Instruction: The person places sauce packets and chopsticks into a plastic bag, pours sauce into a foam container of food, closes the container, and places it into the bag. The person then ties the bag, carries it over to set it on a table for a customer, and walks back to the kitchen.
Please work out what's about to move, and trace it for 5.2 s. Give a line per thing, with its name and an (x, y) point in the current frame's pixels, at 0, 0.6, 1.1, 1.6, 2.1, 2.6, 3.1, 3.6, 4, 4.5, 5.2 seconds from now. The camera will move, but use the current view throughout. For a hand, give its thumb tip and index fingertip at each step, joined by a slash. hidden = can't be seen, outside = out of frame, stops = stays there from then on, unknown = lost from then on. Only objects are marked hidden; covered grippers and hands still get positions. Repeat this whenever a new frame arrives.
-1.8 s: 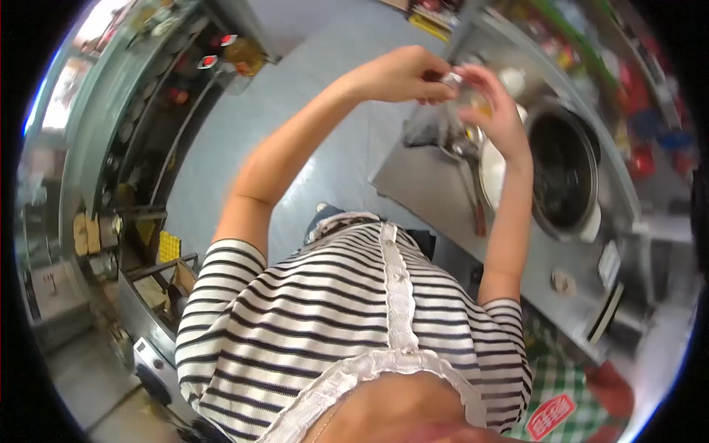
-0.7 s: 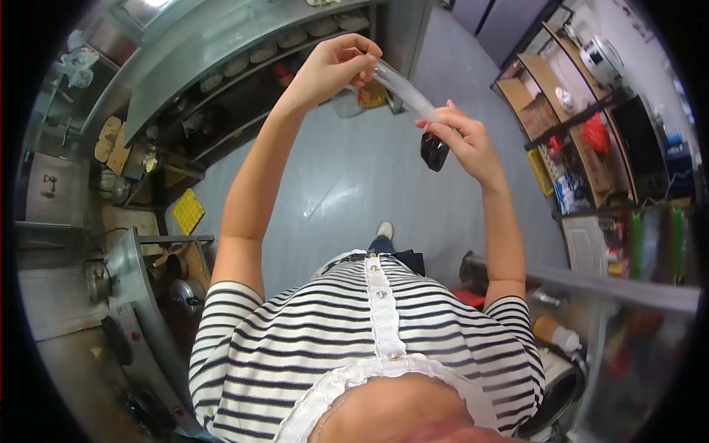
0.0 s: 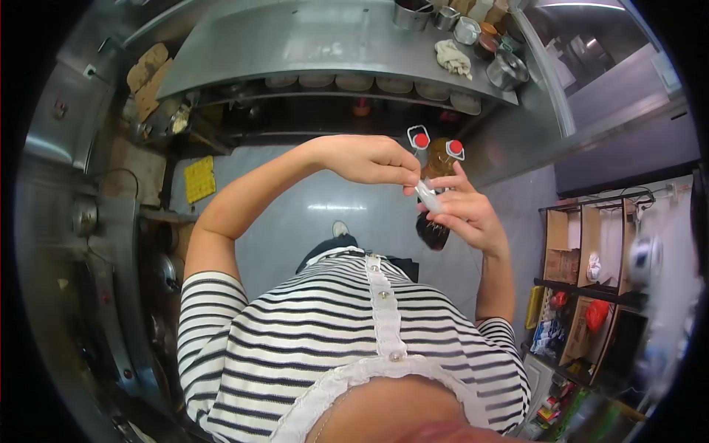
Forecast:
small clear pouch of dark sauce: (432, 229) (445, 48) (423, 33) (407, 34) (407, 41) (394, 53) (403, 52) (411, 49) (411, 47) (409, 38) (402, 44)
left hand: (414, 182)/(397, 186) (441, 28)/(442, 27) (422, 11)/(423, 12) (406, 10)/(407, 11) (403, 15)/(401, 10) (395, 35)/(396, 33) (400, 32)/(404, 35) (416, 28)/(416, 29) (418, 24)/(420, 24) (414, 25)/(414, 24) (372, 23)/(374, 23)
right hand: (438, 218)/(433, 217) (445, 37)/(445, 31) (424, 18)/(427, 5) (408, 10)/(416, 2) (407, 19)/(416, 10) (398, 37)/(397, 21) (408, 24)/(410, 19) (425, 11)/(422, 12) (432, 13)/(427, 19) (437, 5)/(440, 13) (426, 36)/(434, 37)

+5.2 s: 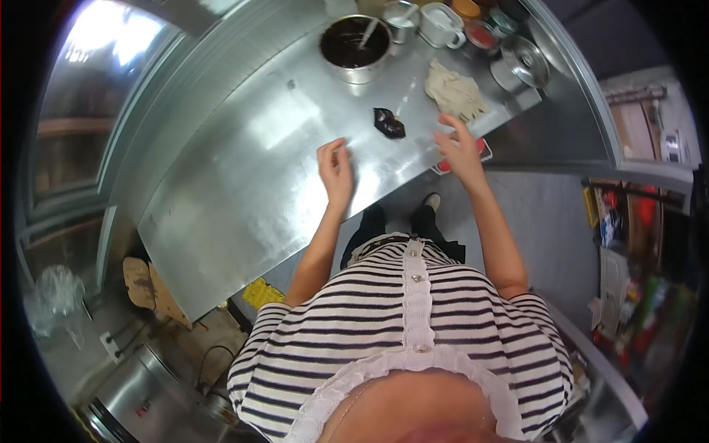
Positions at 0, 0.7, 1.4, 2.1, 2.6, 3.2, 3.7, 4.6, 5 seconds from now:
left hand: (346, 149)/(345, 142) (581, 254)/(583, 252) (661, 221)/(661, 219) unknown
right hand: (438, 134)/(443, 116) (566, 303)/(569, 301) (614, 282)/(615, 282) (632, 276)/(631, 275) (636, 277)/(634, 276) (643, 274)/(640, 273) (663, 267)/(663, 264) (623, 266)/(614, 268) (618, 262)/(607, 258)

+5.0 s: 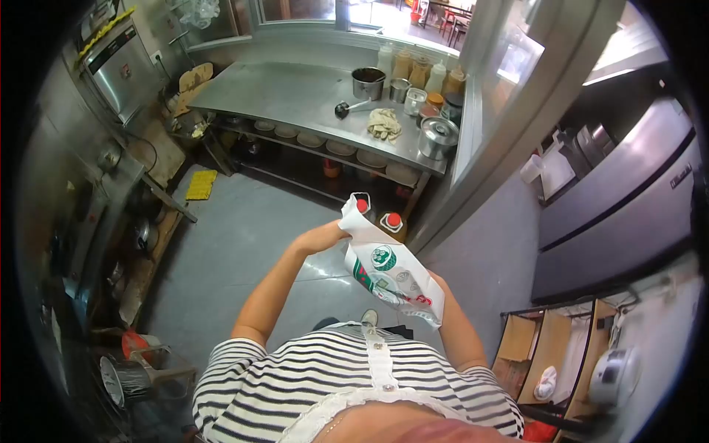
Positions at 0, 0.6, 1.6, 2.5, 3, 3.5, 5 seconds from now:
small clear pouch of dark sauce: (342, 110) (342, 110) (342, 110) (342, 110) (342, 110) (344, 108) (290, 88)
white printed plastic bag: (390, 269) (305, 191) (313, 91) (294, 77) (300, 89) (300, 91) (295, 96)
left hand: (352, 230)/(360, 231) (269, 171)/(273, 174) (281, 96)/(280, 97) (294, 74)/(295, 80) (290, 76)/(296, 79) (287, 78)/(291, 81) (277, 91)/(279, 92)
right hand: (399, 275)/(390, 267) (310, 191)/(305, 197) (353, 85)/(352, 85) (293, 80)/(299, 73) (310, 103)/(318, 103) (349, 104)/(349, 108) (287, 89)/(287, 92)

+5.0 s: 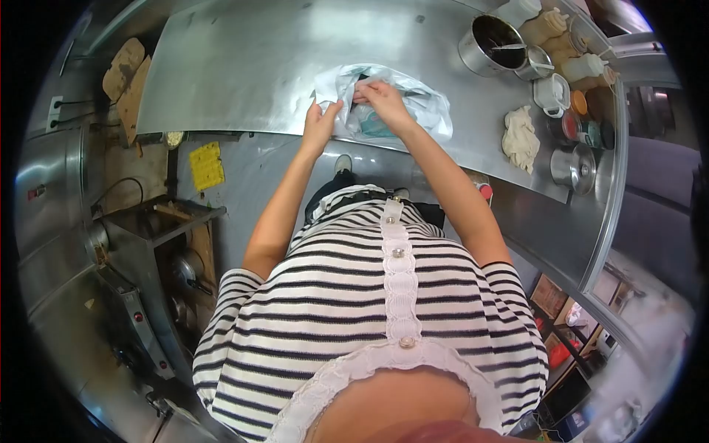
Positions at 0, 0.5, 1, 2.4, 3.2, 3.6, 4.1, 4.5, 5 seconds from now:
small clear pouch of dark sauce: (363, 82) (387, 89) (409, 96) (402, 86) stops
white printed plastic bag: (388, 107) (401, 86) (427, 100) (429, 102) (443, 107) (439, 95) (447, 87) (446, 83) (453, 82)
left hand: (340, 101)/(339, 94) (331, 75)/(337, 89) (380, 97)/(375, 82) (395, 82)/(384, 66) (380, 69)/(367, 33) (371, 67)/(354, 77) (374, 65)/(373, 72) (379, 57)/(380, 53) (386, 53)/(386, 51)
right hand: (360, 89)/(356, 89) (434, 108)/(433, 71) (421, 111)/(437, 110) (446, 119)/(458, 109) (507, 181)/(513, 175) (562, 12)/(563, 7) outside outside unknown

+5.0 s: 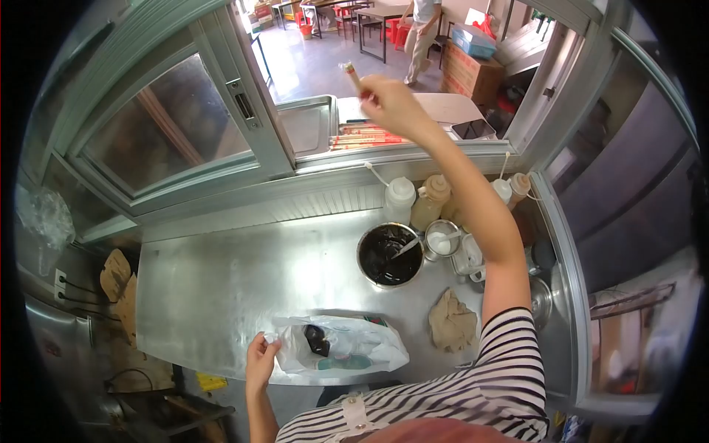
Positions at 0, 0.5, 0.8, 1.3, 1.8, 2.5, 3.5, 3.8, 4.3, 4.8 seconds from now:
white printed plastic bag: (340, 344) (332, 351) (331, 362) (333, 333) (337, 336) (337, 338) (340, 339) (338, 344) stops
wrapped pair of chopsticks: (357, 82) (316, 347) (326, 340) (327, 317) (330, 318) (334, 319) (358, 322) (346, 319) stops
left hand: (278, 343)/(278, 339) (279, 340)/(282, 332) (286, 348)/(287, 334) (286, 357)/(286, 338) (287, 354)/(283, 333) (283, 350)/(281, 330) (284, 338)/(283, 309) (276, 351)/(276, 324) (287, 361)/(292, 335) (287, 357)/(291, 332)
right hand: (365, 101)/(359, 95) (331, 351)/(329, 351) (347, 343)/(345, 340) (340, 321)/(342, 321) (344, 330)/(345, 331) (347, 330)/(349, 328) (351, 344)/(352, 333) (355, 346)/(355, 333) (369, 339)/(372, 335) (363, 341)/(365, 328)

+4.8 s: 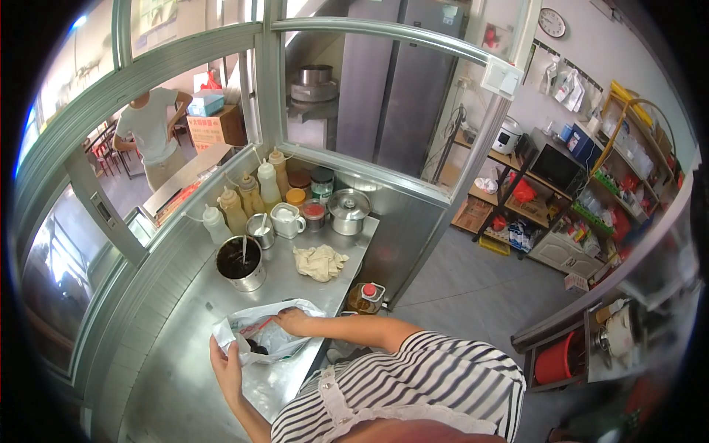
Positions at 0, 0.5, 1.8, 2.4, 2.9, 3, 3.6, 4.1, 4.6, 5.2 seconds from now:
right hand: (281, 324)/(273, 315) (284, 325)/(274, 316) (280, 351)/(260, 335) (279, 350)/(257, 330) (270, 352)/(256, 338) (271, 353)/(259, 340) (276, 341)/(275, 335) (264, 264)/(282, 290) (298, 139)/(278, 196) (298, 124)/(283, 200)

